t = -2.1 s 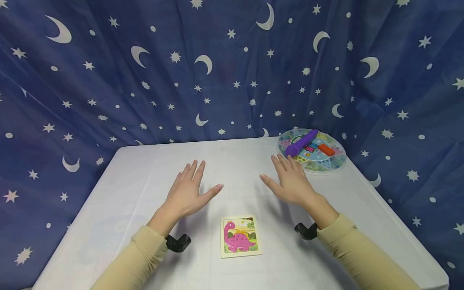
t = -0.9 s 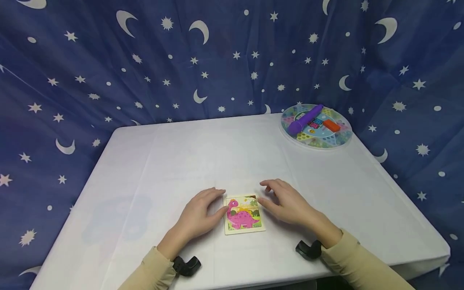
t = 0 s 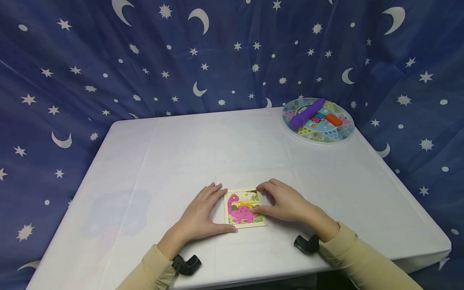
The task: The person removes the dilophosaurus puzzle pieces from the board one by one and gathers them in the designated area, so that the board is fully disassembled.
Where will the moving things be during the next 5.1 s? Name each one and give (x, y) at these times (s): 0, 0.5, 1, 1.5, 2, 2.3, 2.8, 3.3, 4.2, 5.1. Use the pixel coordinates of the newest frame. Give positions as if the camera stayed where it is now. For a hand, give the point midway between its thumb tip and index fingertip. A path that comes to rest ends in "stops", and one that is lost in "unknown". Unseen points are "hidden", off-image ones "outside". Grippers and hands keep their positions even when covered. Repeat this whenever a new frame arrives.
right hand: (254, 201) (252, 202) (251, 199) (249, 197) (255, 192) (255, 191) (254, 191) stops

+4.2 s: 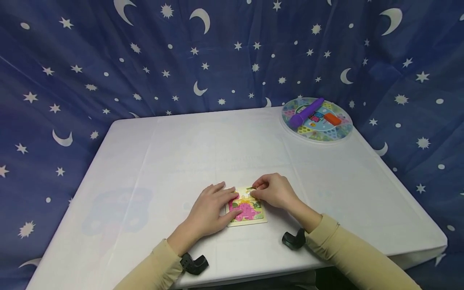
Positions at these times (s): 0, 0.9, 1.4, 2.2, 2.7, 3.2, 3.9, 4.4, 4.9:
green and brown corner puzzle piece: (252, 192) (251, 192) (251, 192) (251, 191) (258, 189) (298, 177) (302, 178) stops
right hand: (252, 192) (252, 191) (251, 191) (251, 189) (257, 184) (297, 173) (303, 175) (294, 175) (262, 186)

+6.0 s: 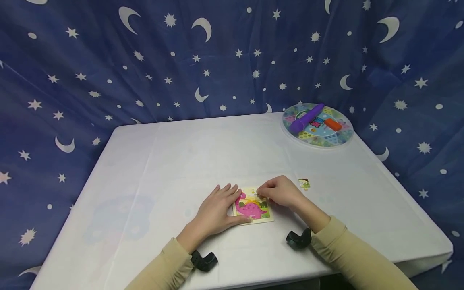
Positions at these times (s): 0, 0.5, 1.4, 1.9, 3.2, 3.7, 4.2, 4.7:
left hand: (244, 205) (244, 202) (246, 197) stops

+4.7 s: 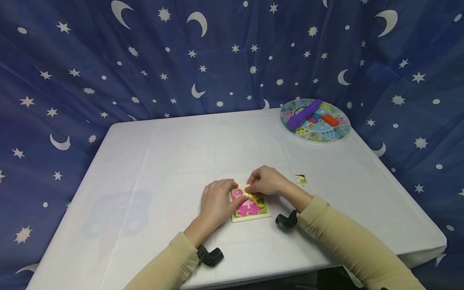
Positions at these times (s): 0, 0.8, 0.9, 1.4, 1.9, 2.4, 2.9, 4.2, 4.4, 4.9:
cream puzzle piece with pink tip: (244, 189) (246, 189) (246, 189) (244, 189) (248, 180) (269, 174) (284, 176) (286, 179) stops
left hand: (241, 192) (249, 208) (249, 208) (248, 210) (246, 207) (243, 205) (242, 204) (241, 205) (241, 205) (236, 198)
right hand: (247, 189) (247, 189) (247, 189) (245, 188) (250, 180) (270, 172) (285, 172) (286, 173) (275, 173) (243, 184)

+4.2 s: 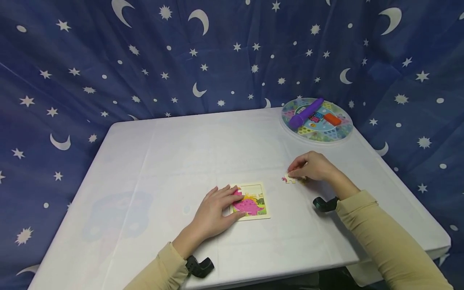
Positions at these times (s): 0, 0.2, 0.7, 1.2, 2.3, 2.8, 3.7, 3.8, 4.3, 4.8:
left hand: (243, 205) (243, 205) (238, 198) (234, 195) (245, 211) stops
right hand: (288, 173) (277, 173) (245, 184) (241, 185) (239, 183) (238, 183) (238, 181) (239, 181) (236, 187) (235, 188)

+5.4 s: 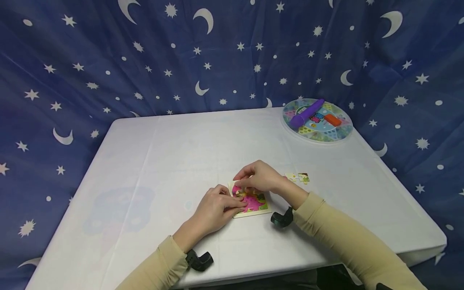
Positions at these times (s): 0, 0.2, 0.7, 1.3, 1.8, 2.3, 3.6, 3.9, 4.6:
pink dinosaur puzzle board: (249, 198) (249, 198) (249, 198) (249, 198) (249, 198) (249, 198) (244, 179) stops
pink dinosaur head puzzle piece: (236, 187) (241, 181) (277, 176) (277, 178) (277, 180) hidden hidden hidden hidden
left hand: (244, 208) (244, 208) (245, 207) (244, 207) (244, 207) (240, 204) (240, 187) (246, 188) (247, 183)
right hand: (236, 184) (242, 177) (276, 172) (276, 175) (270, 174) (256, 196) (253, 181) (253, 181) (253, 175)

